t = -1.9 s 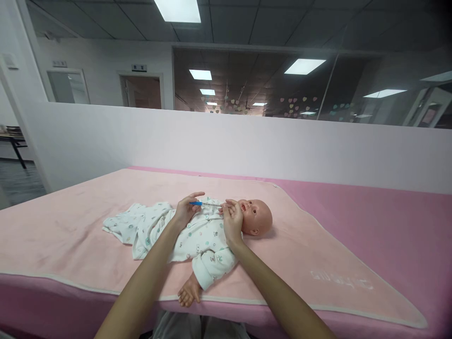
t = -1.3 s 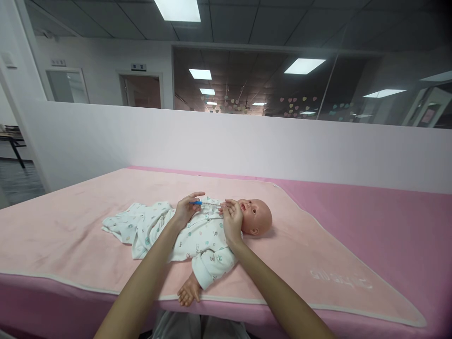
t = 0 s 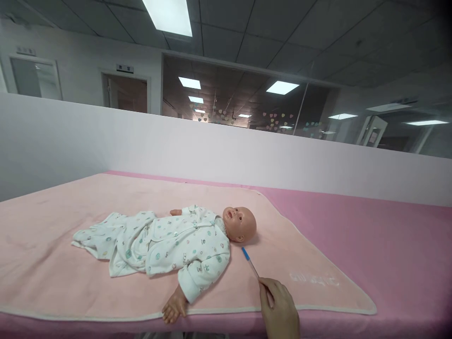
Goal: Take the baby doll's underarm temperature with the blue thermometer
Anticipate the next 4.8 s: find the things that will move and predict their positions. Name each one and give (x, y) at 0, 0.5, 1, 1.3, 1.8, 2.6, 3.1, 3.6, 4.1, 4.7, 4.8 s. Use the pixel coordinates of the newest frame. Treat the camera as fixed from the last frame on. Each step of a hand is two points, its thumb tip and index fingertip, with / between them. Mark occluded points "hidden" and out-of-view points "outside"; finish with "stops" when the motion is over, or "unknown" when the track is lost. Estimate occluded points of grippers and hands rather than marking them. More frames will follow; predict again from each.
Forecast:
right hand: (263, 283)/(259, 283) (264, 274)/(259, 275) (216, 222)/(212, 223) (215, 230)/(210, 223) (219, 226)/(214, 219) (216, 224)/(211, 222) (217, 224)/(212, 220) (216, 224)/(212, 220) (218, 226)/(212, 224) stops

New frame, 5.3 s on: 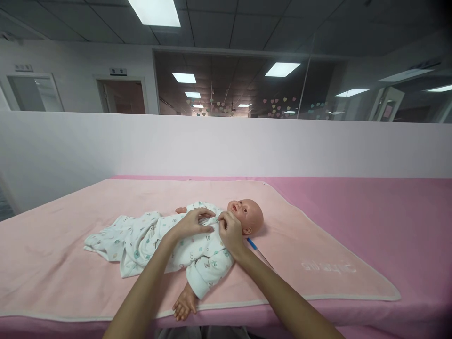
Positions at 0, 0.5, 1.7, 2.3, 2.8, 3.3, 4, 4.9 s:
left hand: (214, 230)/(217, 217) (203, 232)/(203, 225) (197, 230)/(199, 230) (195, 229)/(200, 227) (193, 225)/(200, 217) (192, 226)/(200, 220) (179, 238)/(182, 229) (178, 234)/(182, 233)
right hand: (225, 221)/(218, 222) (207, 225)/(203, 225) (205, 226)/(201, 226) (205, 226)/(200, 224) (205, 224)/(197, 213) (206, 224)/(200, 220) (188, 231)/(187, 229) (188, 230)/(190, 231)

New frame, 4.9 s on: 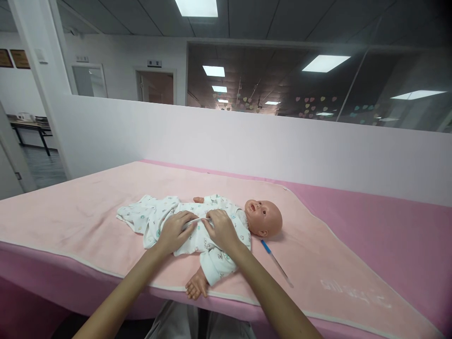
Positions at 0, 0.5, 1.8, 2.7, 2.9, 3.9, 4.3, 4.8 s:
blue-capped thermometer: (276, 262) (276, 262) (276, 262) (276, 265) (260, 239) (230, 183) (247, 193) (267, 178)
left hand: (196, 222)/(199, 222) (195, 221)/(199, 222) (197, 223)/(199, 222) (221, 192)/(230, 194) (220, 196)/(224, 194) (216, 194)/(221, 193) (216, 194)/(220, 192) (225, 205)/(228, 206)
right hand: (204, 220)/(206, 221) (205, 219)/(206, 221) (206, 219)/(206, 221) (287, 278)/(285, 282) (279, 244)/(275, 248) (223, 180)/(240, 180) (237, 185)/(234, 210) (242, 179)/(246, 185)

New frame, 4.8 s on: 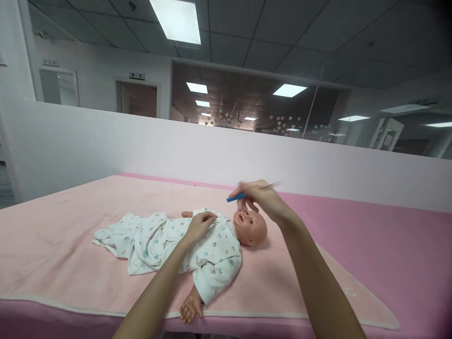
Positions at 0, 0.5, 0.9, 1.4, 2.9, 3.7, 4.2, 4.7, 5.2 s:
blue-capped thermometer: (253, 191) (262, 265) (257, 265) stops
left hand: (215, 217)/(218, 218) (223, 227)/(224, 229) (221, 229)/(226, 229) (221, 224)/(227, 225) (209, 233)/(209, 235) (208, 228)/(209, 230) (206, 234)/(207, 233) stops
right hand: (232, 193)/(235, 198) (257, 263)/(257, 268) (256, 253)/(239, 244) (226, 230)/(221, 223) (226, 229)/(221, 227) stops

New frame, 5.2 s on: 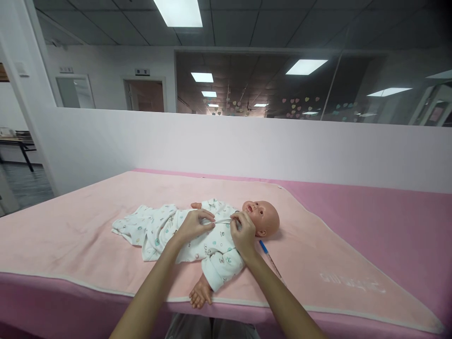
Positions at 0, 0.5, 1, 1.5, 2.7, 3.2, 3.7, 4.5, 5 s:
blue-capped thermometer: (270, 259) (270, 259) (270, 259) (270, 259) (270, 259) (270, 259) (282, 270) hidden hidden
left hand: (214, 224)/(217, 223) (212, 224)/(216, 225) (202, 224)/(203, 226) (195, 228)/(198, 229) (192, 228)/(193, 230) (205, 214)/(206, 218) (230, 213)/(231, 211) (219, 197)/(223, 204) (221, 203)/(223, 200)
right hand: (236, 219)/(231, 220) (235, 219)/(230, 220) (238, 220)/(232, 220) (239, 221)/(234, 224) (238, 221)/(233, 225) (272, 259)/(270, 249) (298, 283)/(295, 284) (230, 206)/(228, 209) (227, 207)/(225, 209)

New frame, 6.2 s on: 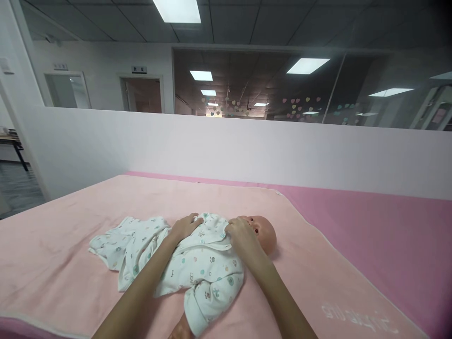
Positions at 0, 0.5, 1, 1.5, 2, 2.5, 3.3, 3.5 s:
white patterned baby onesie: (178, 257) (169, 263) stops
right hand: (236, 234)/(227, 240) (250, 214)/(252, 223) (261, 222)/(255, 220) (263, 222)/(255, 217) (262, 223)/(254, 221) (262, 221)/(255, 222) (261, 219)/(255, 218) (262, 219)/(256, 217)

